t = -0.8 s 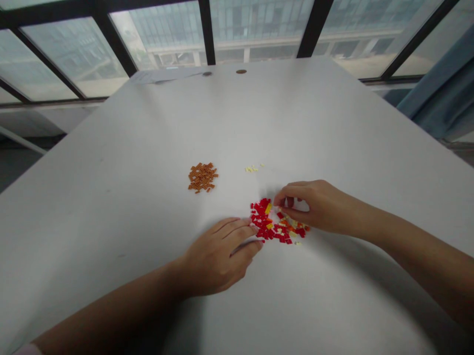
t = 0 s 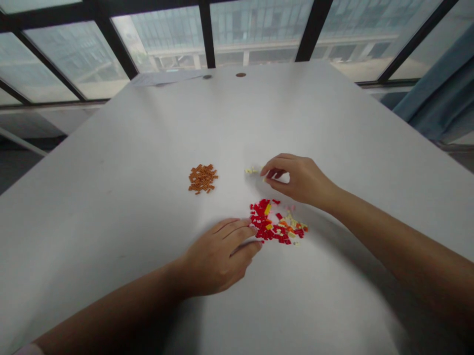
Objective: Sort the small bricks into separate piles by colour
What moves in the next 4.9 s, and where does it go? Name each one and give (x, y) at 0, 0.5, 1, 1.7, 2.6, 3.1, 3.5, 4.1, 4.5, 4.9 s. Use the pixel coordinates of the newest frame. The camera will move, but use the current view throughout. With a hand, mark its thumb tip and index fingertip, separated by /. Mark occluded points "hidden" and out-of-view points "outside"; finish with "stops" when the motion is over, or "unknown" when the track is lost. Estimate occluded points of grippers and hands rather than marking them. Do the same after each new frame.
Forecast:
left hand: (247, 254)/(261, 246) (249, 254)/(260, 248) (262, 234)/(267, 237) (270, 226)/(274, 226) (278, 238)/(280, 230) (255, 203)/(257, 206) (249, 170)/(250, 171) (251, 219)/(254, 220) (251, 226)/(258, 215) (264, 241)/(260, 218)
right hand: (268, 179)/(262, 179) (276, 177)/(269, 175) (305, 209)/(295, 210) (304, 233)/(303, 233) (296, 232)/(292, 230) (297, 221)/(292, 213) (308, 210)/(300, 204) (305, 219)/(294, 215) (301, 215)/(293, 215) (296, 216)/(288, 216)

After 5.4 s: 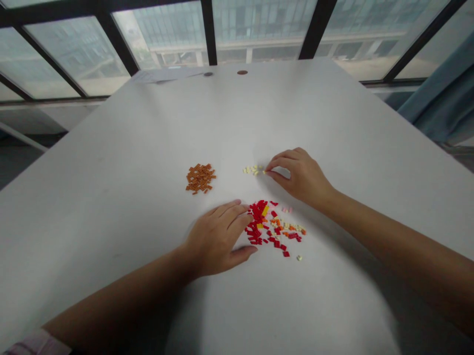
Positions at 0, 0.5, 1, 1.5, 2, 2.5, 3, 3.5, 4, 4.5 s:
tiny cream brick: hidden hidden hidden hidden hidden hidden hidden (280, 212) (261, 169) hidden
right hand: (268, 171)/(265, 175) (288, 211)/(284, 213) (286, 228)/(281, 230) (288, 225)/(280, 229) (287, 218)/(279, 221) (290, 219)/(279, 224) (284, 225)/(283, 225) (285, 209)/(279, 211) (266, 171)/(261, 170) (283, 226)/(279, 224)

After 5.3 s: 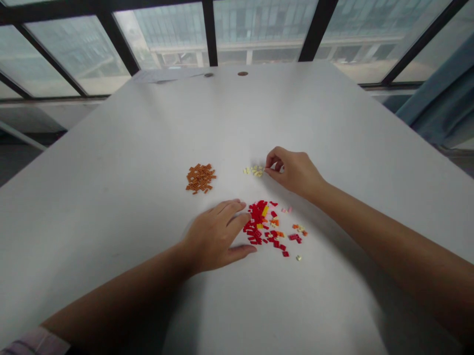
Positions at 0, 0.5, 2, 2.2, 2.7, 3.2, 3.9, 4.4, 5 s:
tiny cream brick: hidden hidden (270, 220) (270, 199) (264, 168) hidden hidden hidden hidden
right hand: (268, 170)/(268, 167) (276, 182)/(272, 183) (278, 218)/(273, 220) (276, 196)/(272, 198) (269, 167)/(266, 168) (291, 217)/(282, 220) (291, 218)/(288, 224) (269, 174)/(270, 175) (286, 200)/(284, 202)

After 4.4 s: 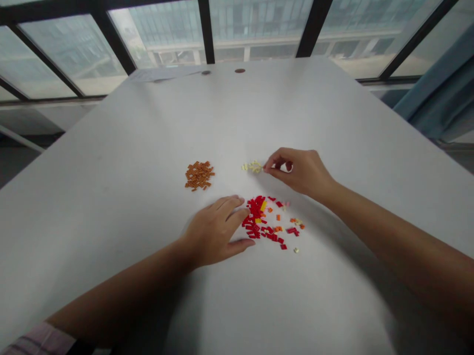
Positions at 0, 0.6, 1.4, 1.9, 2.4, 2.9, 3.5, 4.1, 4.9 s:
right hand: (267, 170)/(267, 171) (283, 194)/(281, 197) (289, 210)/(283, 211) (272, 172)/(271, 173) (258, 162)/(257, 162) (296, 209)/(290, 212) (297, 225)/(293, 228) (263, 170)/(258, 171) (299, 213)/(281, 204)

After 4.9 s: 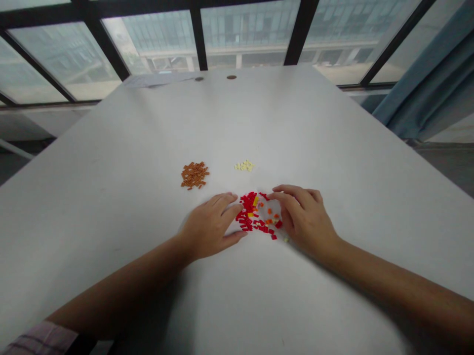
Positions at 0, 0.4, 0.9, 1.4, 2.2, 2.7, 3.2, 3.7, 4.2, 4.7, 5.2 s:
right hand: (286, 204)/(269, 197) (279, 217)/(272, 222) (269, 211)/(266, 216) (255, 159)/(250, 161) (277, 219)/(273, 219) (275, 216)/(270, 218) (256, 173)/(253, 174) (259, 190)/(256, 192) (259, 220)/(255, 222) (264, 218)/(260, 216) (264, 216)/(260, 219)

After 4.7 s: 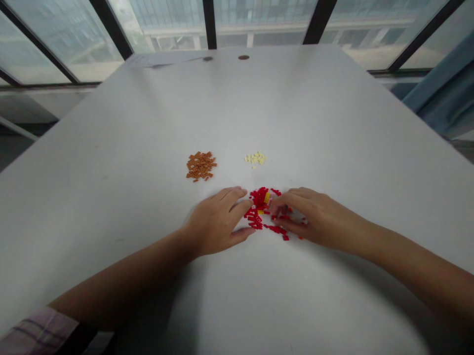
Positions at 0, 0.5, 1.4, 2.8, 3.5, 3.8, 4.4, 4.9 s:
right hand: (277, 218)/(273, 216) (278, 216)/(274, 219) (283, 213)/(276, 211) (264, 156)/(261, 152) (286, 225)/(282, 230) (275, 201)/(268, 200) (273, 164)/(269, 161) (291, 220)/(289, 219)

